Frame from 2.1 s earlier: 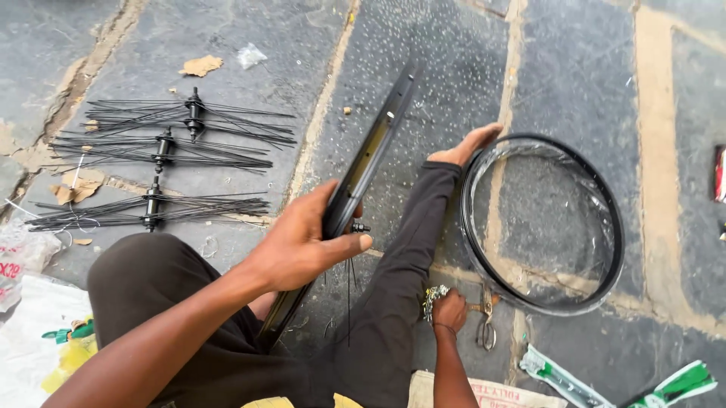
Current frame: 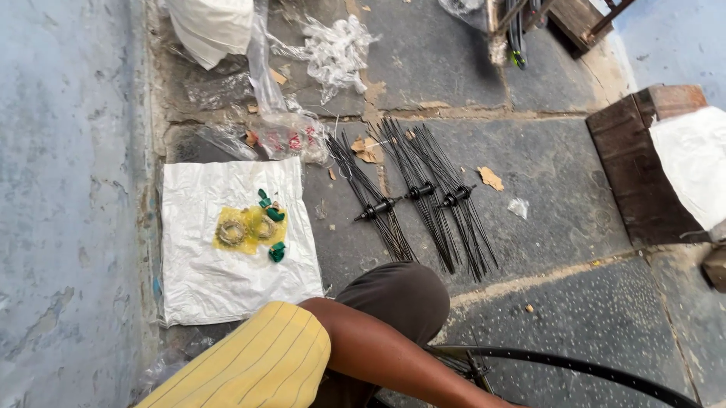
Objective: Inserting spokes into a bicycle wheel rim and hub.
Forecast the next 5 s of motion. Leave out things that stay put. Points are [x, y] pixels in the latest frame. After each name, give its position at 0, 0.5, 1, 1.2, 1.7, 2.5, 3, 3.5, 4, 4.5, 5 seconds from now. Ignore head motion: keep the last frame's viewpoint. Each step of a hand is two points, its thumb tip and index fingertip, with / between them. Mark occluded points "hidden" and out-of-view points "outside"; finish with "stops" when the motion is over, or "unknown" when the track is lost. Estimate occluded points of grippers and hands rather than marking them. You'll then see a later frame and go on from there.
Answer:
black bicycle wheel rim: hidden hidden [554, 405] outside outside outside outside [563, 392] [587, 401] [578, 390] [577, 385]
black hub with spokes: hidden hidden [480, 381] [502, 381] [574, 382] outside outside [576, 404] [560, 380] [545, 357] [542, 357]

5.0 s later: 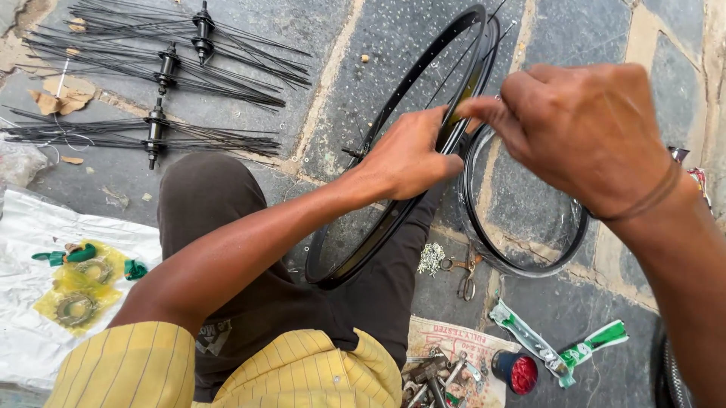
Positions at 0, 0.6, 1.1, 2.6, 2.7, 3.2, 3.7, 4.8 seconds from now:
black bicycle wheel rim: [403, 147] [407, 152] [407, 151] [415, 165] [423, 165] stops
black hub with spokes: [363, 159] [366, 162] [365, 163] hidden [392, 118] [387, 125] [389, 123] [373, 114]
left hand: [451, 166]/[446, 146] [450, 167]/[446, 147] [450, 169]/[444, 151] [441, 175]/[428, 146] [440, 175]/[431, 147] [444, 174]/[435, 146] [442, 171]/[430, 139] [440, 167]/[424, 139]
right hand: [480, 117]/[525, 114] [478, 126]/[510, 111] [467, 110]/[511, 114] [387, 155]/[398, 143] [382, 149]/[390, 144] [385, 152]/[389, 151] [387, 157]/[378, 163] [370, 150]/[371, 149]

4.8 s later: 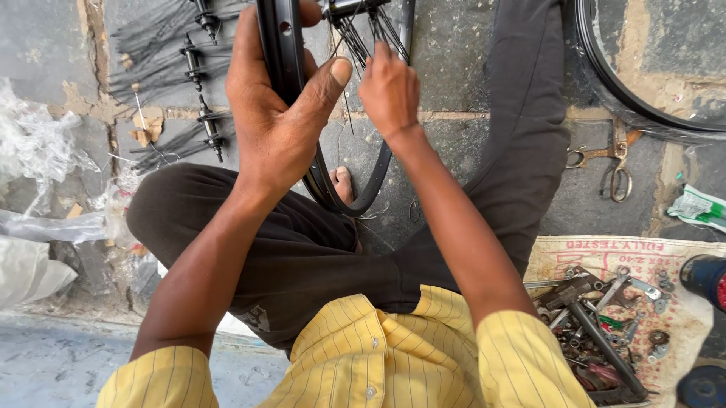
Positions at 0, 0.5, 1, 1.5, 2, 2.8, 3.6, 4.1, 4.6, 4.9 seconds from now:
black bicycle wheel rim: [318, 74] [319, 64] [325, 66] [321, 66] [323, 67] [308, 68] [308, 70] [285, 69] [337, 19] outside
black hub with spokes: [355, 6] [353, 7] [346, 7] [364, 10] [394, 20] [384, 20] [360, 12] [341, 7] [291, 19] [260, 27]
left hand: [345, 66]/[311, 33] [348, 66]/[311, 36] [349, 73]/[312, 45] [353, 81]/[314, 48] [360, 91]/[323, 59] [343, 95]/[322, 1] [340, 96]/[325, 37] [302, 94]/[266, 33] [371, 59]/outside [362, 51]/outside
right hand: [373, 56]/[377, 53] [366, 42]/[373, 53] [361, 31]/[369, 52] [374, 62]/[386, 43] [404, 33]/[408, 39] [358, 42]/[354, 32] [365, 48]/[360, 26] [526, 137]/[529, 132] outside outside

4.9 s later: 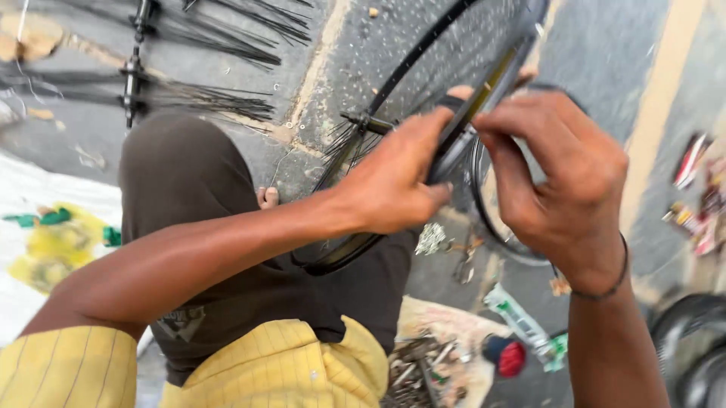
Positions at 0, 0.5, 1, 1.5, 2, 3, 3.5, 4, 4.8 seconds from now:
black bicycle wheel rim: [437, 130] [418, 111] [413, 118] [419, 118] [430, 125] [435, 159] [405, 160] [398, 180] [444, 150]
black hub with spokes: [377, 125] [364, 117] [362, 119] [371, 122] [378, 122] [411, 118] [423, 135] [436, 153] [397, 134]
left hand: [448, 188]/[456, 116] [450, 180]/[461, 125] [444, 182]/[473, 136] [449, 181]/[464, 132] [454, 169]/[459, 107] [458, 205]/[463, 139] [424, 188]/[440, 128] [408, 189]/[405, 154] [470, 201]/[470, 144]
right hand: [495, 125]/[496, 122] [486, 125]/[483, 111] [481, 143]/[540, 153] [472, 132]/[530, 141] [480, 156]/[487, 149] [411, 135]/[423, 142] [444, 162]/[456, 145] [417, 256]/[422, 258] [507, 161]/[516, 153]

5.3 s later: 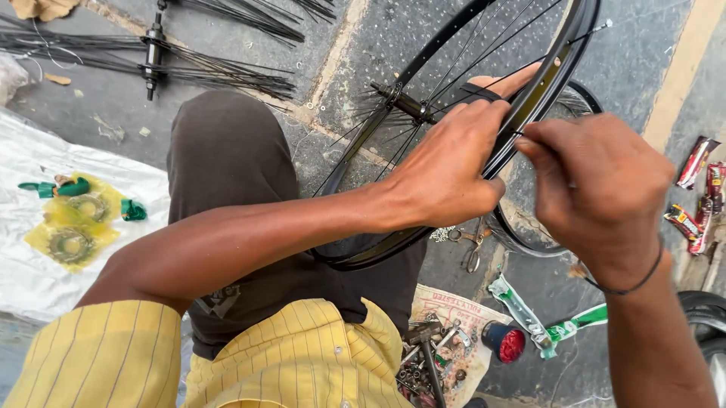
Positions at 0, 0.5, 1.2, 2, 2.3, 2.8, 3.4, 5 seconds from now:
black bicycle wheel rim: [459, 113] [459, 115] [454, 127] [456, 147] [466, 143] [471, 143] [459, 138] [420, 126]
black hub with spokes: [408, 104] [407, 108] [406, 115] [398, 87] [396, 80] [451, 103] [392, 90] hidden
left hand: [495, 184]/[505, 125] [485, 184]/[498, 134] [475, 183]/[483, 142] [439, 167]/[470, 95] [449, 165]/[471, 97] [468, 179]/[470, 107] [462, 170]/[455, 105] [433, 134]/[436, 95]
right hand: [532, 138]/[548, 144] [509, 164]/[548, 131] [502, 148]/[547, 154] [380, 127]/[395, 121] [388, 135]/[379, 141] [418, 143]/[432, 123] [391, 108]/[388, 119] [428, 193]/[431, 193]

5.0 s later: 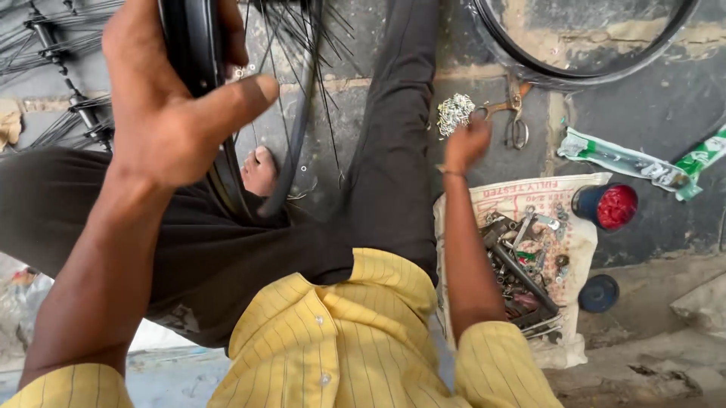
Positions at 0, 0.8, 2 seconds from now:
black bicycle wheel rim: [233, 79] [249, 53] outside
black hub with spokes: hidden [274, 15] [175, 13]
left hand: [261, 78]/[225, 27] [299, 85]/[271, 10] [284, 78]/outside
right hand: [460, 108]/[465, 106] [464, 15]/[460, 13] [200, 6]/outside

